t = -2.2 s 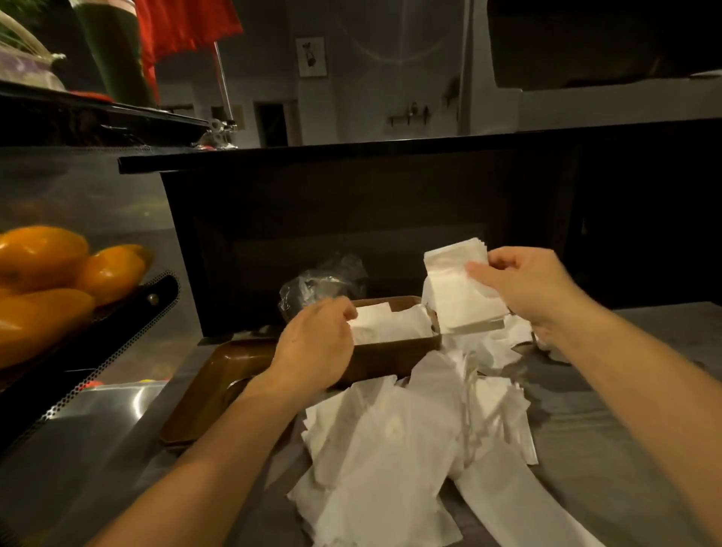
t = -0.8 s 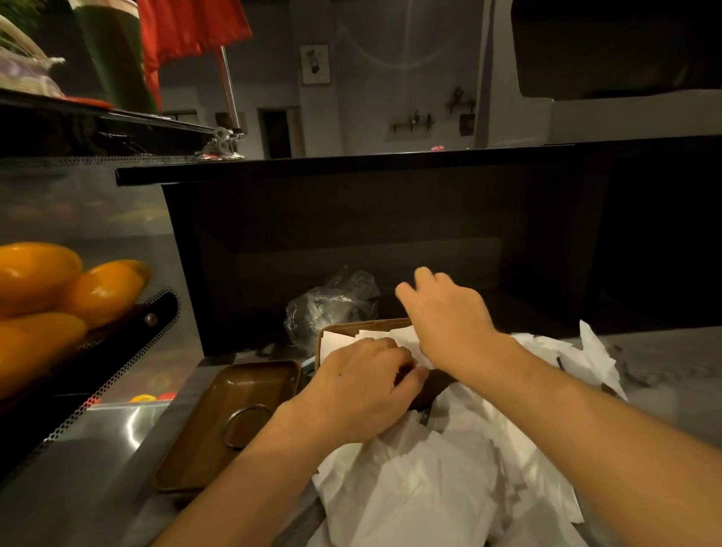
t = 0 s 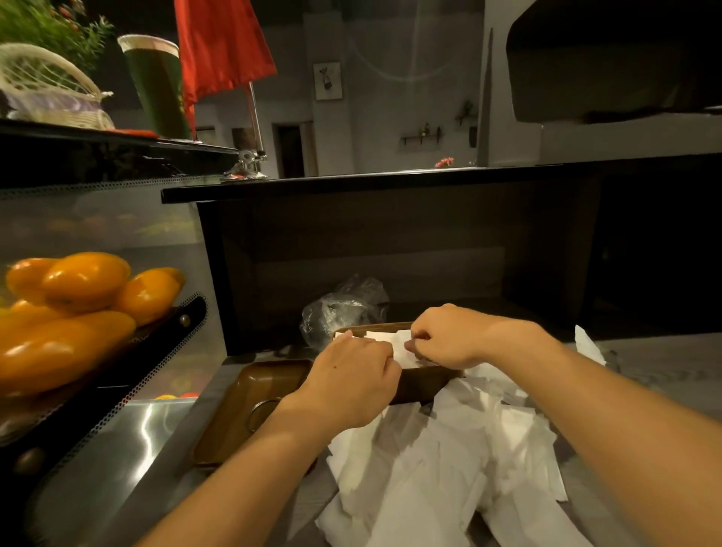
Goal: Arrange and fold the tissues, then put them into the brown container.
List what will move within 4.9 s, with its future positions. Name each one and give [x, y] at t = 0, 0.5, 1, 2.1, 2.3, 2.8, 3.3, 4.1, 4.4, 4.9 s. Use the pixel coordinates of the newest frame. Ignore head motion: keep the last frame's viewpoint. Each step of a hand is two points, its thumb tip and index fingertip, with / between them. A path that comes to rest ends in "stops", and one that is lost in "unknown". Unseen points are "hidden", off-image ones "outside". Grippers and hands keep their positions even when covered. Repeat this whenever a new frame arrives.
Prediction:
stack of folded white tissues: [403, 345] [425, 350] stops
stack of folded white tissues: hidden hidden [395, 455] [399, 435] [392, 428] [393, 445] [356, 411] [364, 417] stops
loose white tissue: hidden hidden hidden hidden hidden hidden [430, 527] [405, 510] [406, 515] [405, 507]
left hand: [396, 349]/[391, 364] [357, 373]/[376, 384] [366, 411]/[384, 413] [376, 373]/[424, 382] [361, 362]/[414, 380] [407, 452]/[423, 410] [378, 398]/[396, 389] [385, 402]/[402, 398] stops
right hand: [403, 343]/[419, 360] [411, 395]/[410, 407] [395, 469]/[382, 435] [407, 384]/[412, 373] [411, 376]/[414, 372] [396, 393]/[389, 360] outside/[398, 500] [409, 484]/[405, 493] [416, 516]/[415, 506] [411, 477]/[405, 482]

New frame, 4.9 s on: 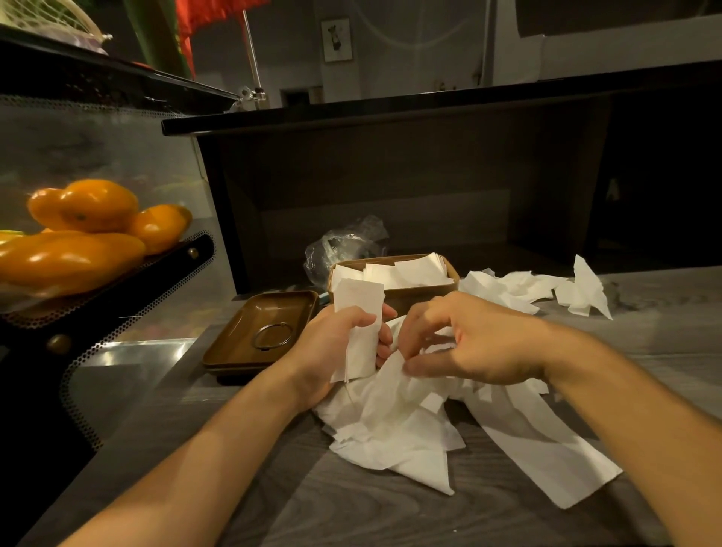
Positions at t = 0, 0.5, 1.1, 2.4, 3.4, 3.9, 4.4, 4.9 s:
stack of folded white tissues: [357, 327] [365, 321] [376, 305] [385, 335] [391, 324] [403, 272] [355, 260] [358, 274]
loose white tissue: [389, 389] [424, 334] [419, 339] hidden hidden hidden hidden hidden
left hand: [376, 312]/[396, 310] [353, 277]/[382, 282] [371, 288]/[379, 283] [351, 264]/[411, 280] [396, 316]/[388, 294] [395, 286]/[389, 283] [324, 263]/[334, 258] [357, 290]/[351, 274]
right hand: [396, 366]/[390, 367] [401, 280]/[396, 286] [403, 285]/[400, 287] [374, 285]/[372, 280] [393, 319]/[388, 305] [401, 271]/[408, 248] [360, 260]/[371, 250] [361, 285]/[361, 266]

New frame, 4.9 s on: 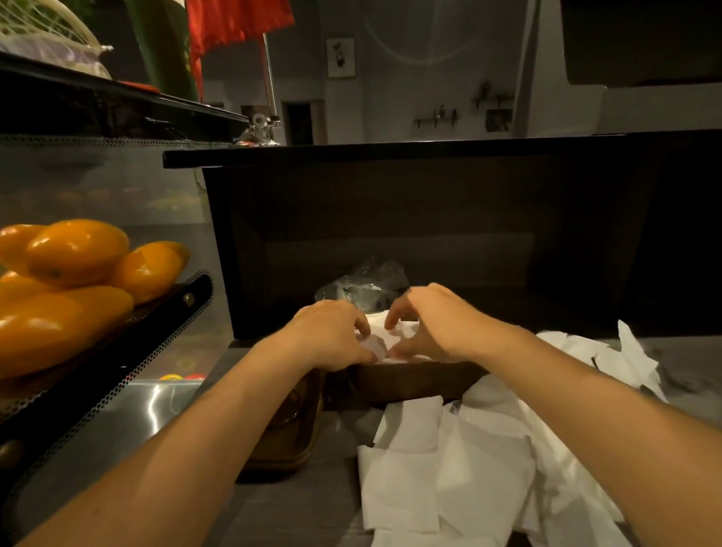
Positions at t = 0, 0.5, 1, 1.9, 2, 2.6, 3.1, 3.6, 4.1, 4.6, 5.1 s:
stack of folded white tissues: hidden hidden outside outside [476, 534] outside outside [517, 523] outside [346, 498] [340, 510]
left hand: [378, 353]/[369, 330] [375, 323]/[374, 302] [424, 427]/[429, 420] outside/[458, 460] outside/[463, 453] [436, 541]/outside [430, 530]/[470, 531] [527, 517]/[517, 479] outside/[479, 521] [362, 491]/[389, 447] [351, 474]/[367, 449]
right hand: [383, 348]/[382, 323] [407, 315]/[401, 315] outside [469, 476]/[487, 524] [471, 467]/[474, 503] [525, 508]/[503, 531] outside [494, 453]/[495, 455] [495, 502]/[476, 488] outside outside

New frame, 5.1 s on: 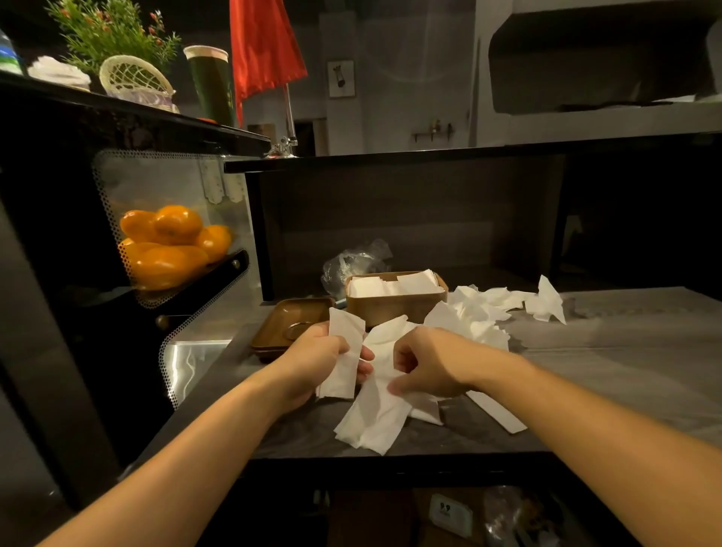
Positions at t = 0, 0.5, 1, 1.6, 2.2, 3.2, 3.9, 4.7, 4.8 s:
stack of folded white tissues: [342, 353] [346, 330] [342, 298] [341, 296] [357, 299] [368, 305] [410, 326] [381, 309] [381, 310]
loose white tissue: [378, 412] [412, 366] [406, 347] [400, 339] [400, 356] [414, 330] [424, 338] [422, 334] [419, 331]
left hand: [348, 338]/[357, 330] [347, 302]/[359, 309] [337, 273]/[350, 277] [337, 277]/[349, 279] [352, 277]/[361, 277] [370, 281]/[376, 277] [398, 297]/[409, 277] [380, 294]/[391, 300] [385, 299]/[394, 304]
right hand: [387, 382]/[403, 377] [421, 342]/[423, 337] [392, 316]/[396, 315] [387, 304]/[389, 305] [385, 328]/[387, 325] [403, 294]/[402, 303] [411, 300]/[406, 300] [405, 297]/[407, 298] [405, 294]/[406, 292]

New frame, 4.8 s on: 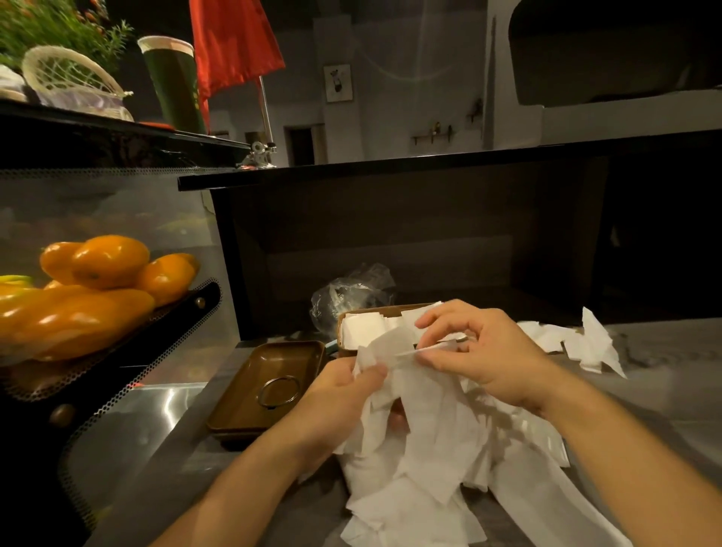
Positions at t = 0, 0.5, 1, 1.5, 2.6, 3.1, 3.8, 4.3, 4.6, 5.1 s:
stack of folded white tissues: [381, 378] [364, 399] [359, 393] [354, 389] [366, 393] [380, 396] [358, 376] [357, 368] [355, 381] [377, 394]
loose white tissue: [438, 423] [435, 426] [423, 431] [402, 434] [409, 407] [411, 390] [397, 423] [404, 420] [399, 415] [409, 407]
left hand: [386, 360]/[399, 367] [365, 360]/[386, 356] [374, 361]/[382, 356] [367, 345]/[384, 352] [382, 359]/[391, 366] [383, 350]/[394, 359] [392, 364]/[376, 347] [402, 362]/[389, 331] [355, 346]/[366, 339] [385, 344]/[391, 341]
right hand: [413, 353]/[415, 353] [409, 354]/[403, 351] [404, 386]/[394, 377] [399, 416]/[393, 411] [411, 382]/[406, 384] [408, 345]/[409, 342] [416, 429]/[417, 432] [397, 371]/[397, 378] [398, 373]/[398, 376] [405, 363]/[403, 362]

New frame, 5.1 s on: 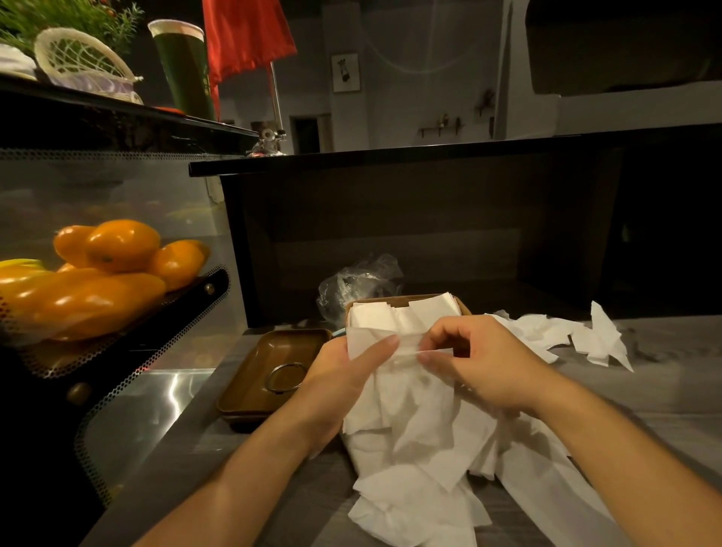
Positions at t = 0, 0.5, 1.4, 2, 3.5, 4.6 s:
stack of folded white tissues: [386, 381] [399, 393] [393, 387] [383, 365] [409, 386] [412, 381]
loose white tissue: hidden hidden [451, 447] [451, 447] [439, 399] [421, 384]
left hand: [395, 332]/[400, 329] [393, 344]/[410, 349] [402, 373]/[419, 348] [384, 339]/[400, 328] [395, 327]/[424, 334] [380, 306]/[430, 320]
right hand: [414, 352]/[412, 350] [408, 349]/[407, 344] [381, 343]/[384, 307] [453, 475]/[414, 433] [412, 342]/[410, 341] [411, 328]/[417, 323]

